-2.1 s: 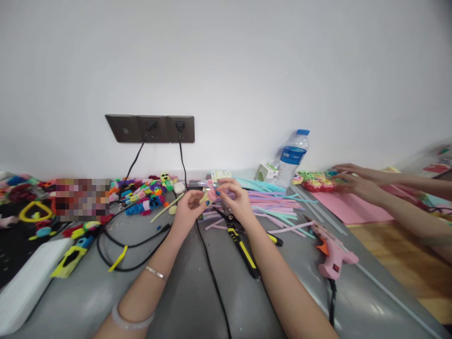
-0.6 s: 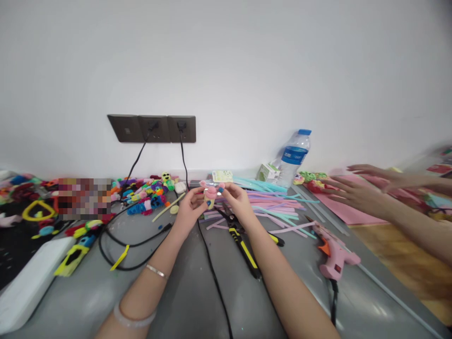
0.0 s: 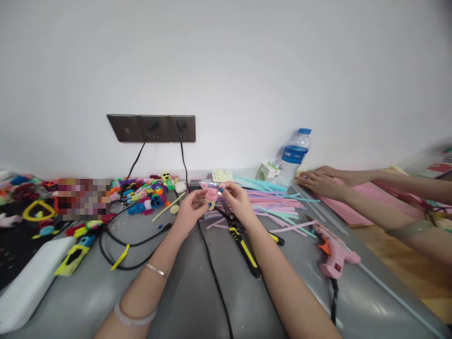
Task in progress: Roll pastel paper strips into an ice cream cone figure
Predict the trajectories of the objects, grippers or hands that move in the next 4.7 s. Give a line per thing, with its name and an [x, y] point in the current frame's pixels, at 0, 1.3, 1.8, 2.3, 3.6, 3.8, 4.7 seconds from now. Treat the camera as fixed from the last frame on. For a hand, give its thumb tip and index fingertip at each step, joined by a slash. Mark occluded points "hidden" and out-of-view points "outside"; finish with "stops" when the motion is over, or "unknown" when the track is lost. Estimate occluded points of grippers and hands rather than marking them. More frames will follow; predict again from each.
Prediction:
pink and yellow craft figure: [211, 195] [200, 195] [203, 196] [201, 196] [208, 196] stops
left hand: [212, 204]/[209, 193] [199, 201]/[195, 199] [204, 202]/[195, 201] [205, 200]/[192, 201] [206, 197]/[205, 194] [204, 196]/[203, 193] [204, 195]/[199, 195]
right hand: [220, 187]/[219, 190] [212, 195]/[214, 195] stops

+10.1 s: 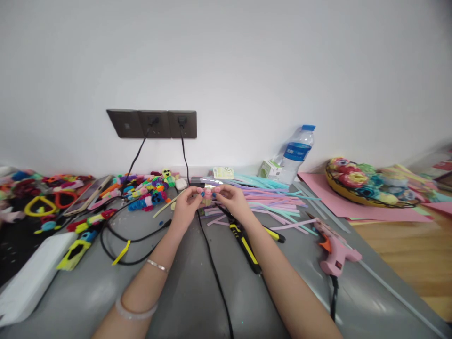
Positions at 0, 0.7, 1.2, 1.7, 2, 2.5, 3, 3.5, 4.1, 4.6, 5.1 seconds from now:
pink and yellow craft figure: [208, 195] [208, 193] [207, 190] [210, 186] [213, 185] [208, 186] [213, 184] [209, 187] [210, 190] [206, 190] [203, 191]
left hand: [205, 193]/[203, 193] [205, 191]/[199, 189] [201, 192]/[196, 187] [200, 190]/[196, 186] [207, 194]/[205, 190] [208, 196]/[203, 194] [204, 192]/[204, 190] [209, 195]/[207, 189] [208, 197]/[206, 189] [200, 197]/[199, 192] [199, 197]/[199, 195]
right hand: [212, 194]/[214, 193] [213, 192]/[216, 186] [210, 197]/[212, 187] [213, 192]/[214, 187] [215, 190]/[211, 188] [213, 193]/[212, 190] [216, 190]/[215, 187] [212, 195]/[213, 192] [220, 184]/[220, 181] [222, 184]/[218, 182] [215, 190]/[215, 184]

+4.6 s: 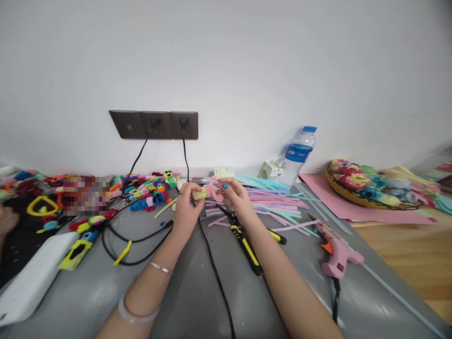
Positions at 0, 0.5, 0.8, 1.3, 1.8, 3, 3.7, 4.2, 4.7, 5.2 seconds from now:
left hand: [201, 198]/[200, 193] [200, 197]/[200, 196] [201, 198]/[201, 195] [200, 197]/[202, 195] [200, 198]/[203, 196] [201, 201]/[205, 202] [202, 202]/[205, 202] [210, 195]/[204, 191] stops
right hand: [223, 184]/[220, 182] [216, 191]/[216, 185] [216, 192]/[214, 183] [215, 193]/[213, 188] [215, 195]/[212, 190] [215, 192]/[217, 192] [215, 191]/[217, 192] [235, 180]/[220, 187] [212, 192]/[212, 191] [212, 190]/[212, 190]

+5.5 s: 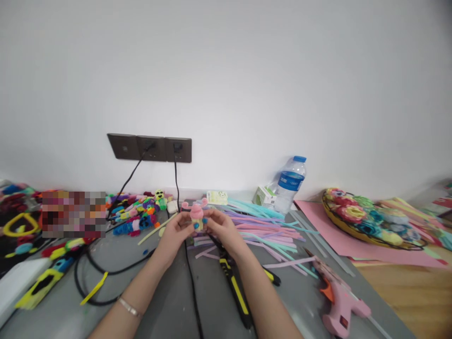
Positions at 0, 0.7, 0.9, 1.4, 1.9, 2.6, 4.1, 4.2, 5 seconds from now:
pink and yellow craft figure: [197, 216] [207, 277] [204, 272] stops
pale yellow pipe cleaner strip: [157, 230] [157, 230] [157, 230] [169, 222] [161, 242] [176, 244] [191, 226] [190, 224] [191, 218]
left hand: [199, 224]/[195, 216] [198, 285]/[204, 279] [190, 260]/[195, 255] [162, 224]/[168, 221] [166, 232]/[166, 225] [198, 226]/[192, 228] [196, 226]/[192, 233] [193, 224]/[192, 228] [187, 223]/[183, 225]
right hand: [203, 217]/[203, 217] [232, 200]/[233, 212] [233, 200]/[233, 211] [232, 200]/[232, 211] [230, 202]/[231, 211] [194, 233]/[199, 228] [215, 211]/[218, 207] stops

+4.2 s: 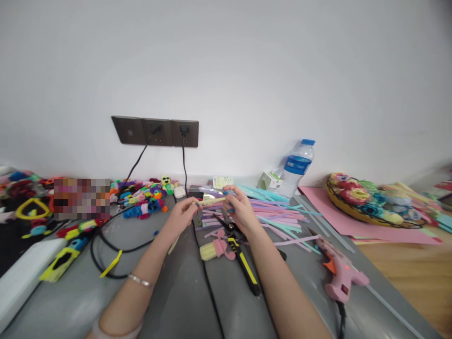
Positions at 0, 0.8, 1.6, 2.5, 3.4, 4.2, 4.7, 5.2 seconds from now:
pale yellow pipe cleaner strip: [199, 205] [200, 200] [208, 210] [194, 197] [198, 195] [213, 197] [217, 202] [214, 205]
left hand: [201, 206]/[200, 210] [196, 205]/[192, 207] [202, 218]/[193, 221] [192, 198]/[181, 206] [188, 196]/[189, 198] [201, 200]/[202, 196] [205, 202]/[201, 202] [211, 210]/[205, 207]
right hand: [224, 195]/[226, 190] [224, 194]/[227, 191] [228, 192]/[231, 189] [216, 209]/[213, 213] [228, 193]/[226, 197] [213, 202]/[214, 194] [213, 201]/[215, 208] [218, 199]/[217, 199]

